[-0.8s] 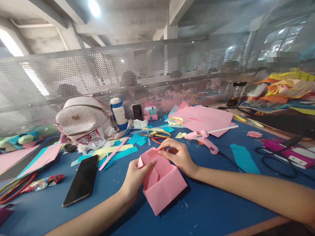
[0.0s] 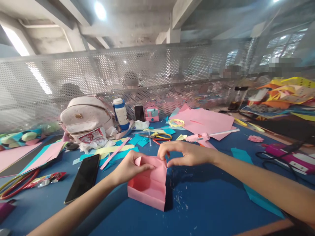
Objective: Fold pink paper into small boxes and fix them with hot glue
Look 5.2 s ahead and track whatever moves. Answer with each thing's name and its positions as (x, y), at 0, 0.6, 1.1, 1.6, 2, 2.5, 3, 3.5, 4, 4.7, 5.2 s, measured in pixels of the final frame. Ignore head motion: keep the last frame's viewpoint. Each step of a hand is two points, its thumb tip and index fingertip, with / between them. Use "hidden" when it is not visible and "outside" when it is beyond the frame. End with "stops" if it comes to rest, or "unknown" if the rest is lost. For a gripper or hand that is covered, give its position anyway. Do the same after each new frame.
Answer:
left hand: (155, 166)/(152, 170) (155, 167)/(153, 171) (154, 164)/(152, 168) (153, 160)/(140, 167) (152, 159)/(141, 167) (150, 157)/(151, 155) (153, 160)/(153, 164) (152, 160)/(152, 165) (150, 157)/(155, 158) (148, 156)/(153, 157) (148, 156)/(149, 157)
right hand: (166, 165)/(165, 164) (162, 162)/(161, 169) (160, 158)/(154, 156) (158, 154)/(156, 155) (157, 157)/(154, 155) (156, 159)/(154, 156) (155, 160)/(156, 156) (153, 157)/(153, 158) (152, 154)/(153, 154) (152, 157)/(151, 154) (152, 157)/(151, 155)

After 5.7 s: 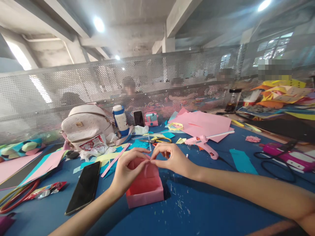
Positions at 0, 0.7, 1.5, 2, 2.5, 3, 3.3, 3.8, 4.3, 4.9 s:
pink paper box: (145, 183) (144, 181) (144, 182) (146, 183) (146, 181) (145, 181) (144, 183) (146, 163) (147, 172) (151, 183)
left hand: (147, 159)/(149, 161) (145, 157)/(147, 160) (146, 158)/(147, 155) (147, 159)/(148, 164) (144, 154)/(147, 160) (145, 156)/(146, 164) (146, 156)/(144, 166) (142, 150)/(143, 155) (141, 150)/(146, 155) (151, 157)/(154, 166)
right hand: (151, 161)/(152, 161) (152, 159)/(153, 159) (152, 160)/(149, 155) (151, 159)/(152, 160) (150, 159)/(153, 162) (151, 162)/(153, 164) (150, 163)/(153, 166) (156, 145)/(161, 151) (155, 144)/(159, 150) (153, 160)/(149, 158)

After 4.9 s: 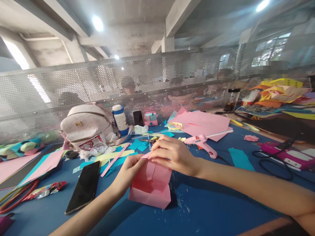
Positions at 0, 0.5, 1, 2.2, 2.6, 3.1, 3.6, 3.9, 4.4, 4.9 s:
pink paper box: (151, 182) (153, 183) (153, 181) (154, 180) (154, 179) (154, 180) (153, 179) (153, 178) (152, 175) (152, 174)
left hand: (150, 156)/(154, 165) (151, 159)/(152, 171) (147, 156)/(149, 170) (149, 158)/(151, 170) (150, 160)/(149, 174) (153, 161)/(158, 165) (144, 158)/(147, 151) stops
right hand: (153, 159)/(148, 157) (152, 158)/(151, 155) (152, 156)/(149, 152) (153, 154)/(154, 153) (151, 157)/(150, 154) (151, 158)/(153, 159) (151, 161)/(151, 158) (151, 156)/(152, 156) (151, 157)/(150, 156) (151, 154)/(146, 146)

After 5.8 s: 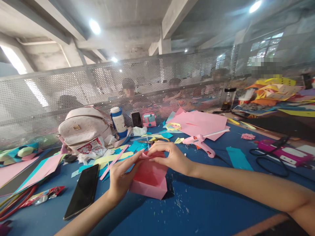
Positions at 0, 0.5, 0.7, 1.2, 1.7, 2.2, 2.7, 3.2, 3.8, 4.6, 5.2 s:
pink paper box: (149, 176) (149, 176) (149, 176) (149, 177) (148, 176) (150, 176) (150, 176) (150, 177) (154, 179) (155, 173) (149, 178)
left hand: (139, 160)/(143, 150) (140, 161)/(145, 152) (141, 160)/(148, 152) (142, 162)/(150, 154) (142, 161)/(151, 155) (143, 161)/(148, 155) (142, 162)/(148, 155) (144, 162)/(147, 159) (146, 161)/(144, 159) (144, 156)/(143, 158) (143, 155)/(139, 168)
right hand: (150, 159)/(147, 157) (149, 157)/(144, 153) (150, 158)/(148, 156) (150, 159)/(151, 159) (149, 158)/(150, 158) (149, 160)/(149, 160) (150, 157)/(149, 158) (150, 158)/(149, 158) (149, 157)/(152, 159) (149, 157)/(148, 147) (148, 157)/(152, 160)

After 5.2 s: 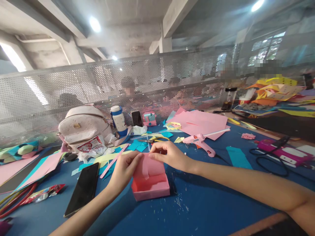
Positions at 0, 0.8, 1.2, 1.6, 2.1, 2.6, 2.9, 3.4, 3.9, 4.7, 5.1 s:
pink hot glue gun: (198, 140) (198, 140) (198, 140) (198, 140) (198, 140) (187, 132) (186, 133) (179, 139) (174, 142) stops
left hand: (143, 154)/(140, 167) (149, 157)/(146, 162) (150, 159)/(147, 162) (148, 158)/(145, 162) (150, 161)/(146, 168) (148, 160)/(144, 167) (148, 160)/(143, 167) (147, 160)/(145, 164) (148, 161)/(146, 166) (148, 161)/(143, 168) (147, 160)/(141, 170)
right hand: (148, 156)/(152, 159) (149, 152)/(155, 155) (150, 150)/(155, 155) (197, 135)/(193, 143) (196, 145)/(201, 148) (186, 137)/(197, 147) (185, 139)/(194, 150) (179, 144)/(179, 153) (174, 148)/(176, 156) (172, 147)/(180, 156) (171, 145)/(183, 157)

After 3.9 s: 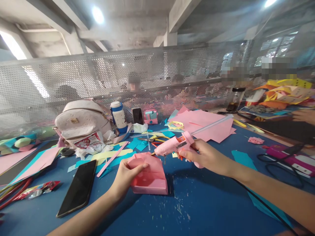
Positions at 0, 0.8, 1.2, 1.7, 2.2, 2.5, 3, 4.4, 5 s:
pink hot glue gun: (179, 144) (176, 144) (177, 144) (178, 141) (182, 143) (184, 145) (187, 145) (183, 143) (184, 138)
left hand: (149, 163)/(146, 168) (149, 163)/(143, 170) (148, 163)/(140, 173) (147, 162)/(142, 169) (147, 161)/(142, 169) (146, 160)/(143, 165) (145, 160)/(142, 164) (144, 158)/(141, 162) (143, 157)/(139, 162)
right hand: (178, 151)/(180, 160) (176, 150)/(184, 161) (176, 148)/(188, 162) (178, 147)/(186, 160) (182, 151)/(193, 164) (183, 151)/(195, 163) (185, 152)/(200, 164) (182, 151)/(189, 159) (183, 144)/(188, 156)

